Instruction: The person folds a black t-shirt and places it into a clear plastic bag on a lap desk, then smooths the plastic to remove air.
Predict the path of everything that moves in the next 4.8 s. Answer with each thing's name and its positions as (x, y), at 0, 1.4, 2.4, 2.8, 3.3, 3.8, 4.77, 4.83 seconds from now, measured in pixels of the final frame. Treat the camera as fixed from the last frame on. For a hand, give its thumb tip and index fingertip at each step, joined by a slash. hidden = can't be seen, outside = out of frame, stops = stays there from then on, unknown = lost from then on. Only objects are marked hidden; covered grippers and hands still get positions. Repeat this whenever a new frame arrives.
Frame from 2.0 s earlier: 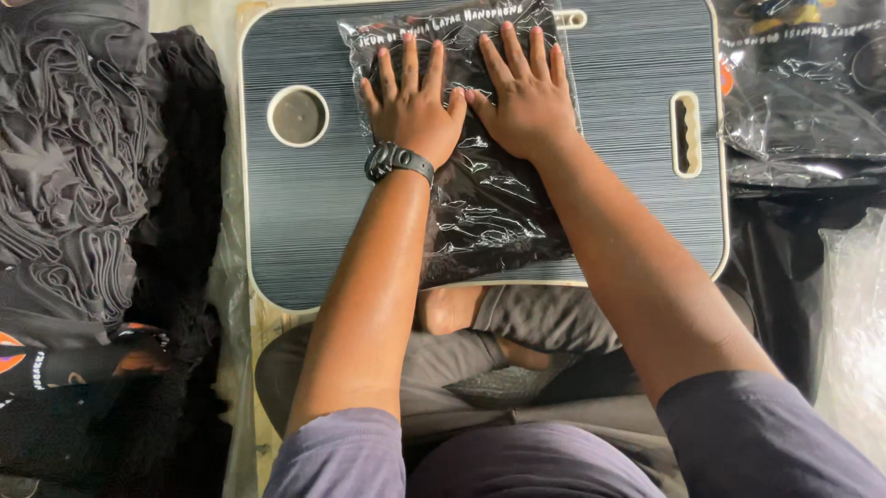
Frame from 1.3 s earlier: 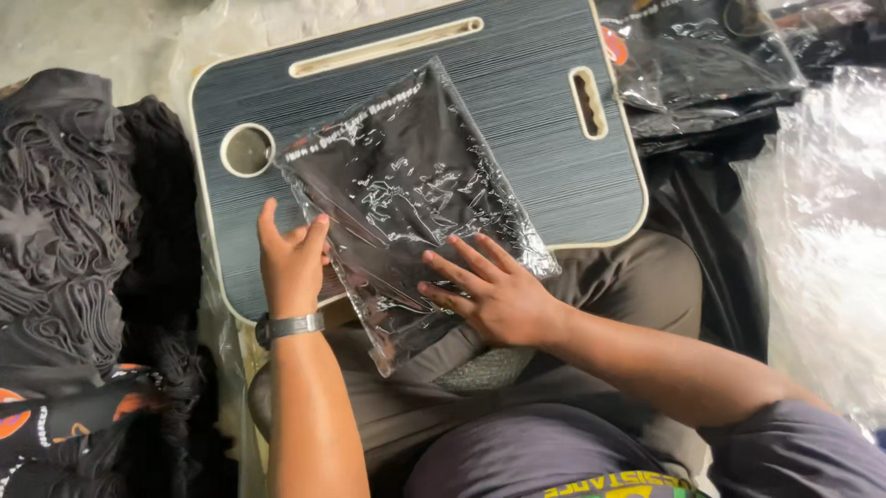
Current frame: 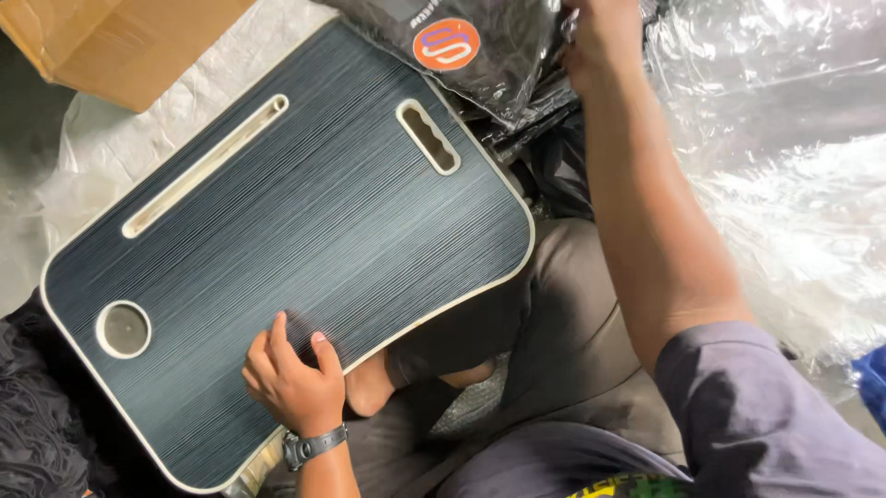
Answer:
black t-shirt packed in clear plastic: (464, 41) (524, 36) (512, 42) stops
clear plastic bag: hidden hidden hidden hidden hidden (853, 201) (374, 350) (336, 320)
left hand: (312, 335)/(280, 317) (313, 335)/(285, 319) (312, 348)/(288, 333) (314, 361)/(286, 348) (394, 322)/(383, 303) (675, 216)/(744, 182) outside (284, 495)/(291, 489)
right hand: (571, 23)/(577, 23) (460, 86)/(469, 3) (409, 266)/(394, 202) (407, 298)/(382, 240) (756, 190)/(791, 134) (844, 259)/(856, 231) unknown

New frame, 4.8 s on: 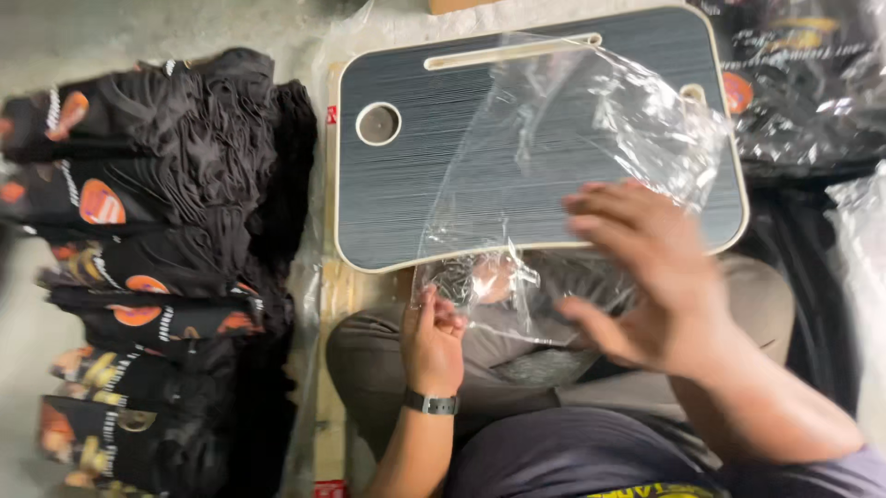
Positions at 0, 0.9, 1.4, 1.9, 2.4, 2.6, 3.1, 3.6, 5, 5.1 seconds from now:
clear plastic bag: (568, 187) (533, 145) (530, 143) (528, 148) (566, 135) (631, 109) (499, 175) (524, 155) (530, 171) (518, 187)
left hand: (429, 292)/(435, 293) (523, 161)/(513, 120) (523, 168)/(507, 119) (530, 181)/(506, 118) (518, 125)/(504, 89) (527, 118)/(518, 64) (439, 203)/(409, 168) (549, 176)/(537, 134) (434, 222)/(459, 185) (418, 243)/(445, 208)
right hand: (559, 308)/(576, 226) (549, 242)/(561, 203) (602, 204)/(618, 162) (618, 200)/(621, 164) (673, 128)/(668, 124) (680, 130)/(644, 124) (551, 285)/(553, 234) (586, 229)/(581, 204) (595, 254)/(612, 228) (595, 255)/(612, 232)

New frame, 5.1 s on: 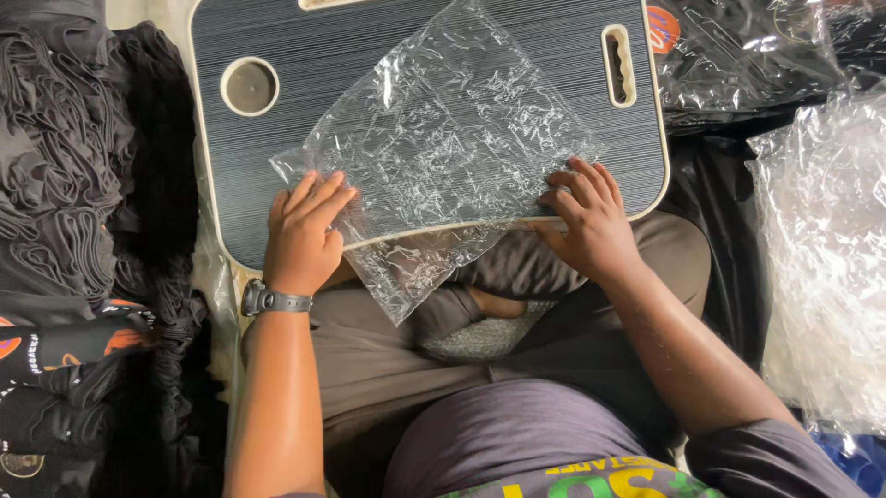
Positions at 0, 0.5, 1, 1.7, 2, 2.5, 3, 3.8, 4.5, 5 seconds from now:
clear plastic bag: (436, 155) (414, 121) (444, 109) (431, 108) (412, 115) (434, 101) (447, 97) (438, 108) (441, 121) (411, 142)
left hand: (325, 231)/(352, 186) (375, 238)/(376, 202) (421, 137)/(421, 98) (402, 134)/(404, 94) (411, 139)/(406, 93) (419, 141)/(435, 93) (479, 147)/(477, 91) (476, 150)/(475, 92) (474, 164)/(474, 107) (390, 275)/(385, 228)
right hand: (527, 226)/(544, 200) (547, 212)/(545, 162) (502, 216)/(504, 168) (433, 202)/(434, 175) (446, 209)/(452, 209) (500, 196)/(488, 172) (476, 192)/(481, 188) (571, 205)/(570, 213) (477, 111)/(476, 53) (469, 114)/(467, 51)

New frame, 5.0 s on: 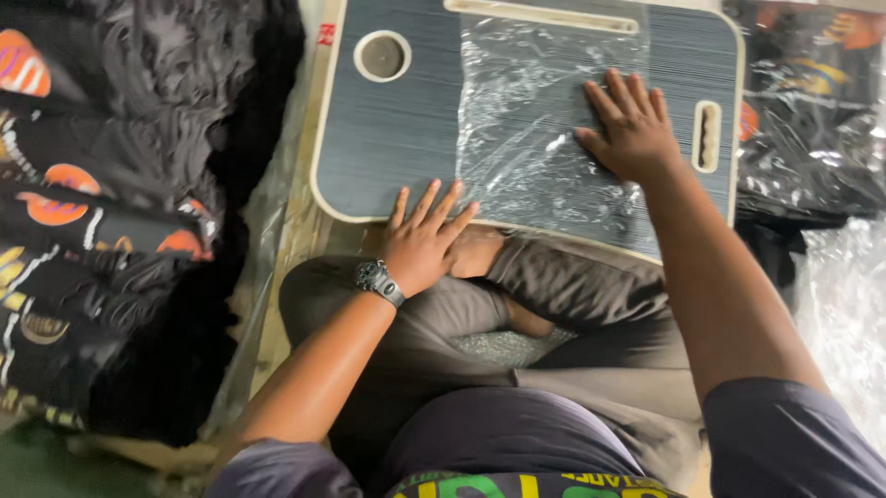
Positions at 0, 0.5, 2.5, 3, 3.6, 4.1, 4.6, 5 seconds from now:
clear plastic bag: (551, 131) (616, 108) stops
black printed t-shirt with orange logo: hidden hidden (110, 250) (496, 168) (619, 174) (612, 179) (637, 183) (727, 169)
left hand: (458, 255)/(475, 207) (193, 287)/(184, 273) (11, 243)/outside (397, 261)/(403, 249) (547, 266)/(544, 236) (634, 79)/(584, 58) (674, 78)/(653, 22) (724, 114)/(724, 38)

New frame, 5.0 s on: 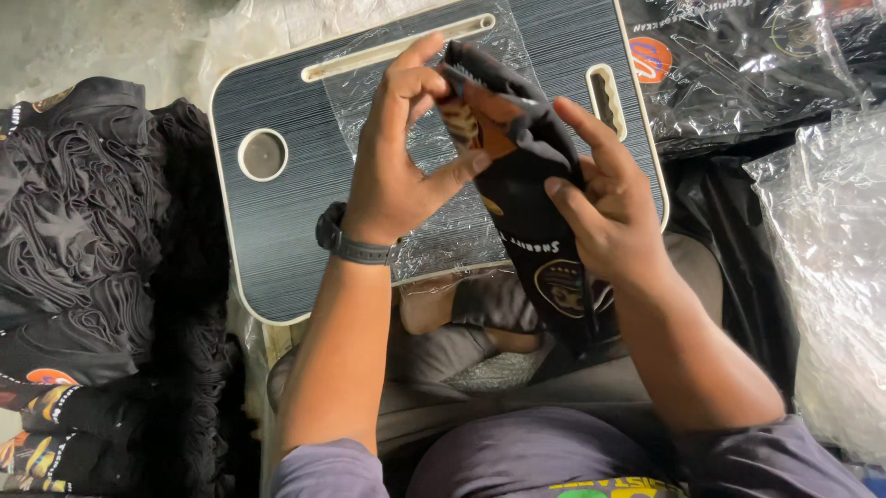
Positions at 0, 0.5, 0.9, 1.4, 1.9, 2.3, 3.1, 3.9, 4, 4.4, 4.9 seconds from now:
clear plastic bag: (436, 145) (436, 145) (436, 145) (436, 145) (451, 158) (453, 161) (450, 168) (479, 156) (486, 152) (587, 233) (699, 334)
black printed t-shirt with orange logo: (533, 194) (557, 327) (582, 425) (604, 425) (637, 337) (587, 323) (516, 326) (488, 315) (505, 308) (555, 282) (626, 363)
left hand: (489, 155)/(449, 85) (505, 347)/(541, 323) (516, 459)/(618, 439) (588, 458)/(611, 367) (471, 277)/(468, 239) (457, 249)/(464, 235) (445, 265)/(450, 257) (471, 261)/(435, 196) (473, 263)/(449, 211) (565, 418)/(606, 381) outside
right hand: (550, 181)/(557, 106) (596, 307)/(641, 262) (617, 423)/(601, 401) (613, 398)/(618, 382) (661, 321)/(652, 313) (589, 284)/(586, 278) (525, 307)/(516, 295) (512, 301)/(498, 296) (522, 294)/(508, 284) (577, 313)/(570, 257) (757, 353)/(753, 244)

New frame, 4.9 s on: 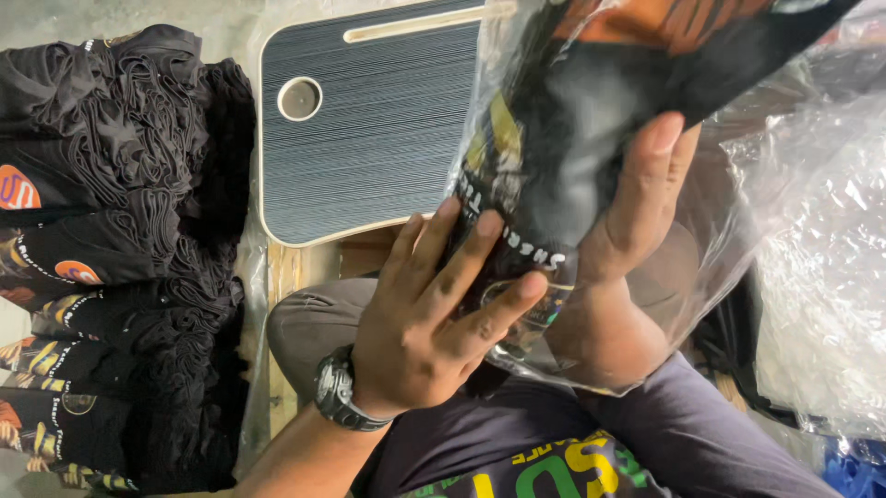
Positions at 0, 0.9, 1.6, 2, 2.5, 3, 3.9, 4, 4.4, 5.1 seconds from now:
clear plastic bag: (644, 173) (517, 113) (486, 138) (478, 140) (480, 144) (490, 143) (476, 147) (481, 140) (459, 97) (461, 109)
black printed t-shirt with orange logo: (581, 145) (484, 123) (464, 169) (457, 171) (459, 171) (467, 169) (476, 161) (484, 156) (467, 111) (466, 118)
left hand: (495, 324)/(535, 283) (480, 286)/(495, 265) (420, 155)/(429, 146) (426, 156)/(432, 171) (432, 154)/(439, 165) (435, 154)/(439, 162) (422, 154)/(416, 190) (426, 139)/(418, 175) (399, 67)/(363, 54) (429, 228)/(435, 230)
right hand: (669, 129)/(674, 68) (476, 89)/(472, 65) (442, 156)/(445, 146) (435, 165)/(430, 155) (435, 175)/(427, 164) (444, 187)/(449, 173) (499, 156)/(509, 122) (512, 145)/(508, 118) (493, 181)/(513, 158) (459, 225)/(445, 162)

